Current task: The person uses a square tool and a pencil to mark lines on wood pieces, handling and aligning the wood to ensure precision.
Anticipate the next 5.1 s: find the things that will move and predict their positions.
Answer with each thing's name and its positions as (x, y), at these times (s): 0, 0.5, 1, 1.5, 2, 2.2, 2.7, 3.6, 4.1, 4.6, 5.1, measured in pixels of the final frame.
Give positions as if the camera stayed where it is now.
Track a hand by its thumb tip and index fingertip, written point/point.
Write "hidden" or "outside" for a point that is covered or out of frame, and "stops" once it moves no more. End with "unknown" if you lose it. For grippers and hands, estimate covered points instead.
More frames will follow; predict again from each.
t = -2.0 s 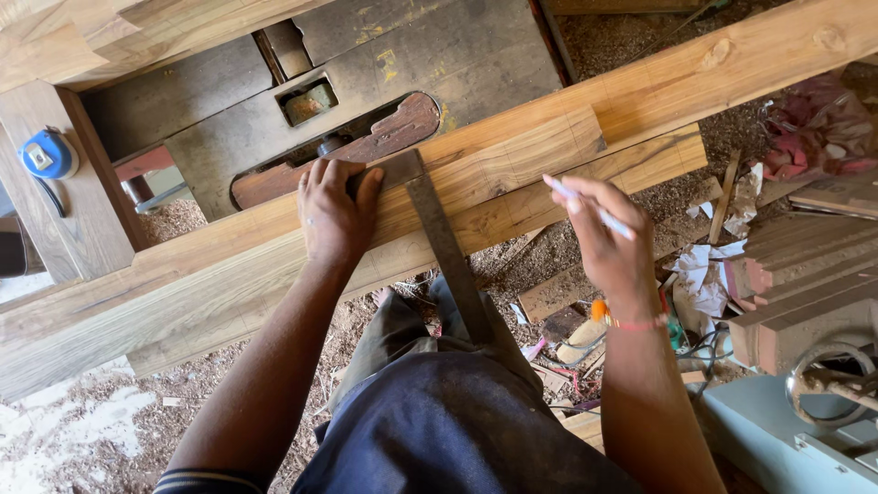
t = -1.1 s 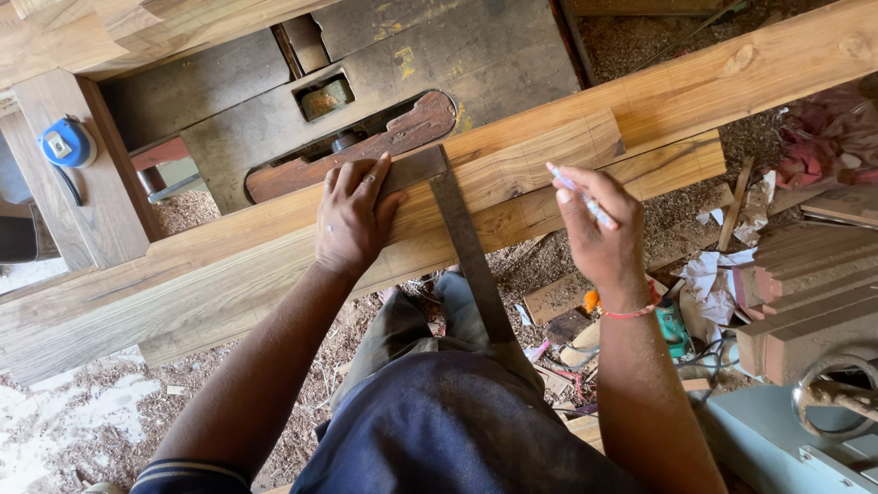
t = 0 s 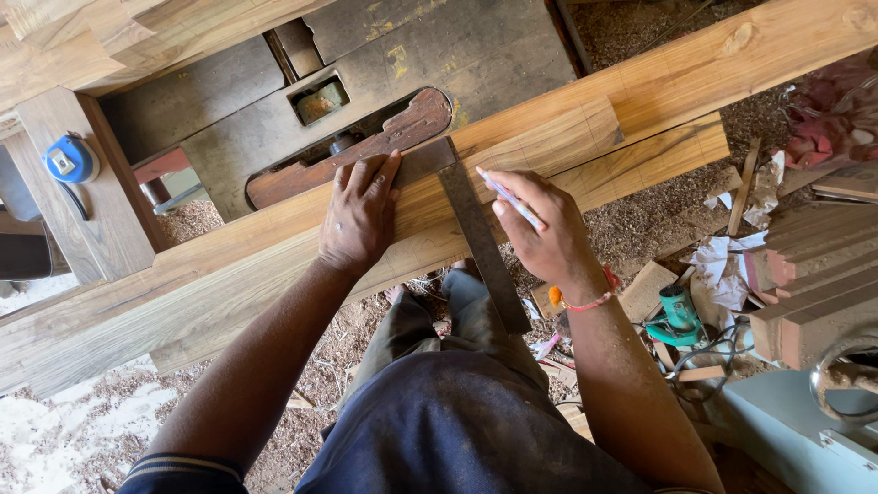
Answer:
metal try square: (473, 221) (471, 221) (464, 225) (421, 257) (423, 259) (422, 257) (419, 258) (421, 257) (420, 257) (419, 258) (407, 266)
white and pink pencil: (512, 200) (513, 201) (535, 222) (501, 263) (491, 261) (486, 259) (441, 241) (457, 234) (441, 234) (451, 267) (474, 267)
left hand: (393, 194)/(396, 150) (391, 195)/(393, 152) (384, 200)/(382, 159) (358, 225)/(338, 191) (359, 224)/(339, 193) (359, 224)/(340, 193) (358, 224)/(340, 193) (358, 224)/(340, 192) (357, 223)/(339, 192) (357, 224)/(340, 192) (342, 234)/(324, 204)
right hand: (499, 201)/(493, 174) (492, 205)/(489, 204) (515, 221)/(512, 214) (482, 259)/(477, 248) (469, 257)/(464, 244) (466, 257)/(458, 243) (434, 244)/(422, 215) (449, 237)/(435, 208) (436, 237)/(423, 208) (444, 274)/(439, 253) (461, 268)/(454, 251)

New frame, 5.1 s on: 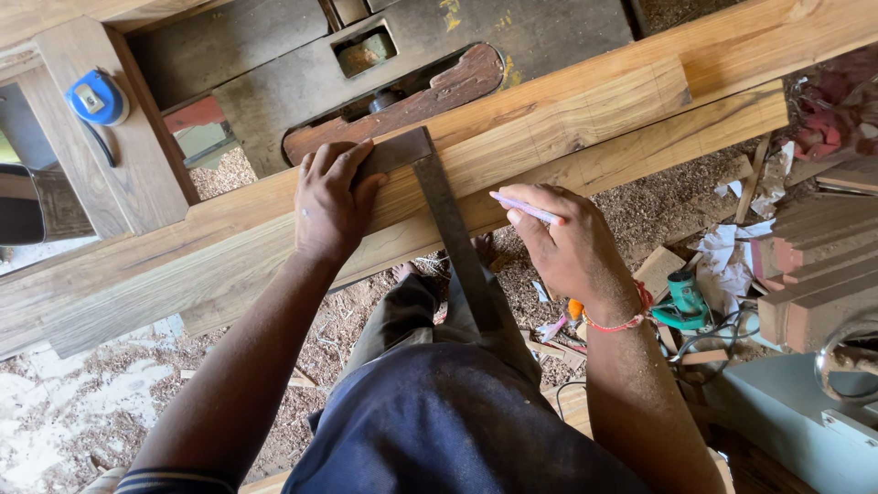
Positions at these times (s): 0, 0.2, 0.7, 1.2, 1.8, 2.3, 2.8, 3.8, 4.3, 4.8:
white and pink pencil: (527, 209) (513, 213) (506, 211) (497, 209) (493, 222) (510, 212) (480, 195) (502, 180) (524, 169) (534, 196)
left hand: (381, 177)/(365, 143) (371, 185)/(354, 149) (378, 186)/(368, 143) (378, 184)/(368, 142) (378, 183)/(368, 143) (375, 181)/(363, 145) (374, 182)/(363, 144) (369, 186)/(352, 153) stops
right hand: (514, 209)/(505, 193) (504, 212)/(491, 196) (498, 213)/(478, 188) (489, 214)/(473, 185) (477, 224)/(470, 212) (495, 216)/(488, 203) (471, 198)/(456, 172) (476, 182)/(479, 179) (501, 169)/(500, 174) (497, 188)/(496, 185)

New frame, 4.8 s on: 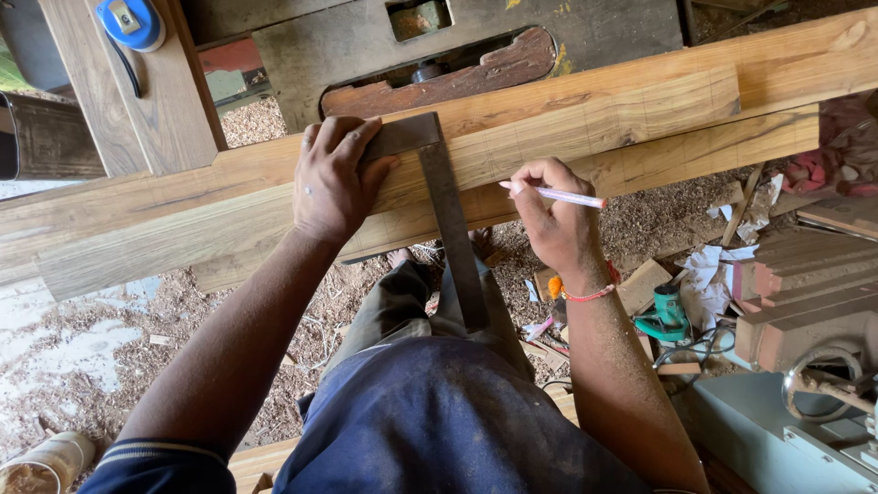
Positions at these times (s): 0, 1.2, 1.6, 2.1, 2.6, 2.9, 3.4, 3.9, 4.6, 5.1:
metal try square: (447, 204) (450, 199) (450, 199) (449, 200) (449, 200) (449, 200) (447, 203) (479, 196) (468, 206) (472, 206)
white and pink pencil: (553, 193) (509, 194) (506, 194) (505, 195) (490, 176) (475, 147) (529, 172) (553, 145) (610, 142) (567, 185)
light wooden plank with pencil lines: (392, 181) (392, 181) (392, 181) (392, 181) (392, 181) (392, 181) (392, 181) (416, 176) (486, 164) (493, 166)
left hand: (393, 162)/(373, 121) (390, 158)/(380, 114) (390, 158)/(380, 113) (389, 157)/(377, 115) (388, 158)/(378, 116) (388, 157)/(377, 115) (386, 159)/(375, 117) (419, 151)/(410, 111) (417, 159)/(397, 124) (423, 159)/(400, 121)
right hand: (517, 181)/(516, 179) (481, 192)/(476, 189) (478, 193)/(475, 190) (478, 193)/(474, 189) (470, 180)/(469, 175) (458, 145)/(455, 135) (503, 167)/(501, 137) (523, 172)/(539, 103) (581, 166)/(612, 93) (535, 182)/(531, 173)

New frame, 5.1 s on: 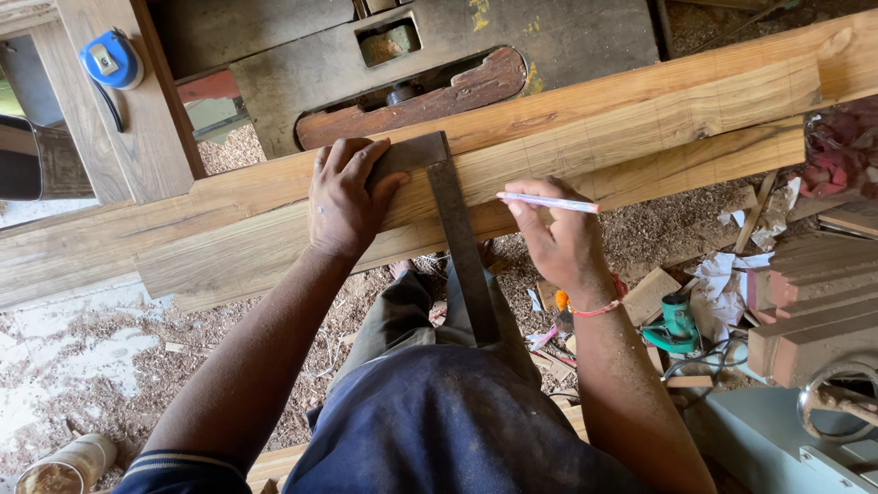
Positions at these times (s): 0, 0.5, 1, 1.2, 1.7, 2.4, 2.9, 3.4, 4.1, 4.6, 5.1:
metal try square: (456, 222) (457, 222) (453, 223) (454, 223) (439, 229) (434, 230) stops
white and pink pencil: (547, 202) (509, 204) (474, 163) (491, 208) (517, 206) (490, 214) (473, 209) (462, 204) (492, 215) (481, 214) (455, 164)
left hand: (405, 177)/(382, 141) (404, 178)/(382, 141) (403, 178)/(380, 143) (404, 179)/(380, 144) (388, 187)/(365, 153) (383, 188)/(361, 153) stops
right hand: (515, 200)/(512, 190) (482, 208)/(483, 202) (461, 167)/(461, 159) (470, 196)/(468, 187) (484, 214)/(482, 204) (464, 223)/(462, 213) (454, 219)/(454, 213) (445, 201)/(444, 192) (463, 225)/(461, 214) (459, 222)/(454, 214) (440, 169)/(437, 161)

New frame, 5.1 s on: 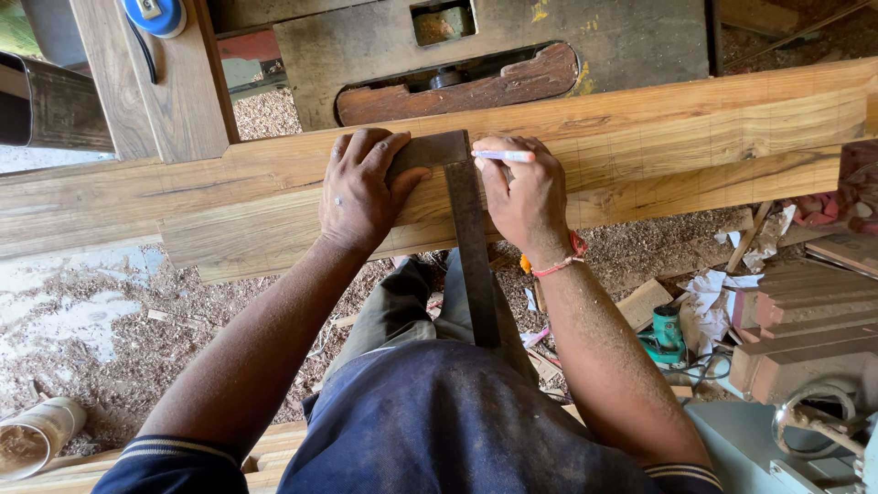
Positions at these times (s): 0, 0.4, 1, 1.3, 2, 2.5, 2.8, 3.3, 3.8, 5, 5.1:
metal try square: (468, 222) (450, 225) (448, 225) (453, 225) (478, 218) (541, 205) stops
white and pink pencil: (502, 155) (528, 170) (528, 191) (524, 180) (622, 160) (625, 178) (685, 205) (646, 206) (641, 219) (608, 209) (609, 211)
light wooden plank with pencil lines: (514, 180) (514, 180) (514, 180) (513, 174) (603, 162) (621, 165) stops
left hand: (425, 174)/(402, 135) (401, 142)/(380, 148) (390, 135)/(374, 151) (402, 137)/(383, 149) (437, 163)/(408, 134) (494, 158)/(481, 116) (493, 159)/(487, 117) (492, 158)/(484, 120) stops
right hand: (485, 159)/(484, 150) (490, 185)/(495, 177) (513, 173)/(510, 153) (521, 206)/(514, 145) (590, 193)/(618, 116) (608, 190)/(634, 131) (643, 191)/(636, 172) (614, 200)/(609, 194) (609, 201)/(607, 188) (595, 205)/(587, 177) (596, 207)/(590, 177)

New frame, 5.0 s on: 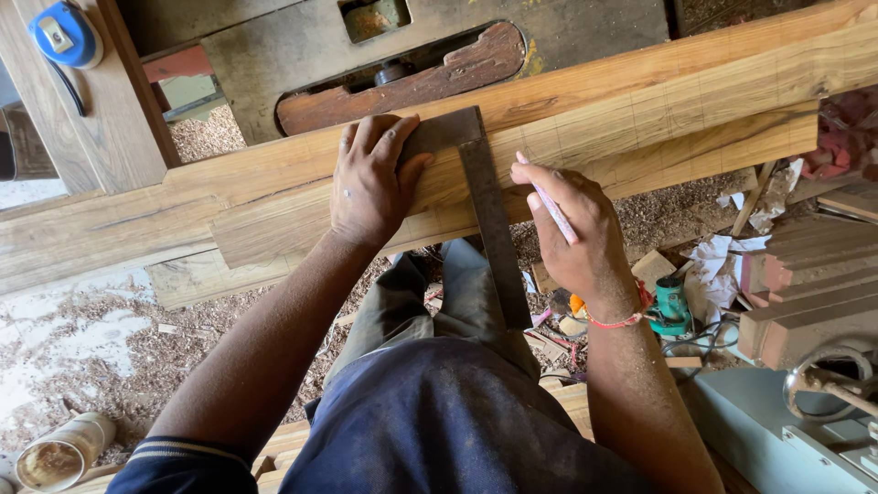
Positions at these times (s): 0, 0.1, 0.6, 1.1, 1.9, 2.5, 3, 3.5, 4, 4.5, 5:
metal try square: (490, 200) (491, 202) (444, 222) (444, 223) (441, 224) (418, 231) stops
white and pink pencil: (547, 200) (547, 203) (536, 224) (523, 230) (473, 212) (502, 231) (487, 236) (472, 238) (465, 240) (447, 210) (433, 200)
left hand: (428, 159)/(413, 117) (428, 160)/(413, 117) (392, 178)/(362, 144) (397, 180)/(363, 144) (396, 180)/(361, 146) (372, 189)/(336, 157) stops
right hand: (535, 197)/(522, 169) (534, 199)/(524, 170) (512, 215)/(506, 194) (497, 221)/(494, 205) (457, 213)/(449, 184) (479, 228)/(473, 211) (462, 234)/(458, 221) (451, 237)/(445, 225) (447, 238)/(439, 225) (430, 210)/(426, 202) (421, 195)/(409, 176)

